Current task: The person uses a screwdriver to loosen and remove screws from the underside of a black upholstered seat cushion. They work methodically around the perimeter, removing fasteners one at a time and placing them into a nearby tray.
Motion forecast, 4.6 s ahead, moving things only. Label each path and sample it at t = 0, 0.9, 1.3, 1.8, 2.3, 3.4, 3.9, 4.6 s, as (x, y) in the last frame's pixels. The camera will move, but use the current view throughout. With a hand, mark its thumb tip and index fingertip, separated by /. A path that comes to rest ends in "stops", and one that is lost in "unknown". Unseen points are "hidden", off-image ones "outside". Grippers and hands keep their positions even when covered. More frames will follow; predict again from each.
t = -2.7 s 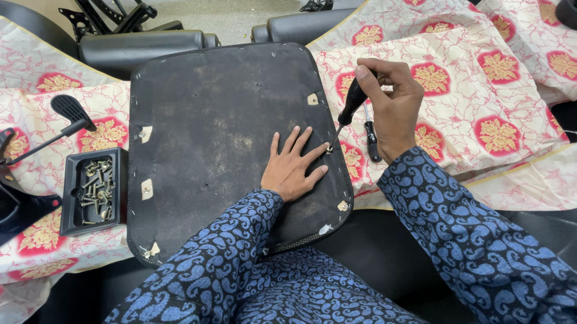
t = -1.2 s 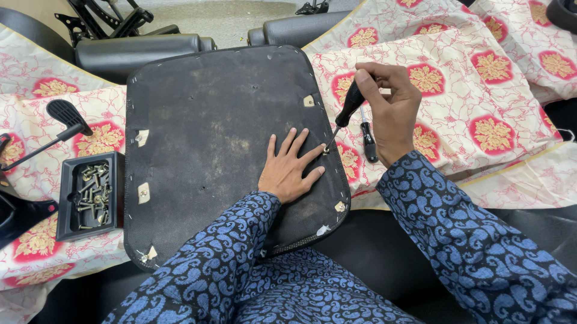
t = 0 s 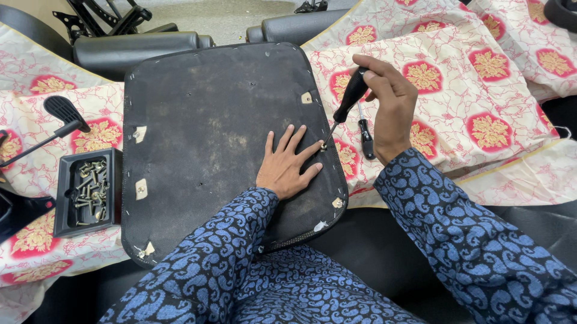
right hand: (367, 78)/(358, 61) (353, 72)/(354, 58) (367, 69)/(358, 62) (369, 74)/(356, 62) (365, 77)/(357, 62) (363, 73)/(357, 56) stops

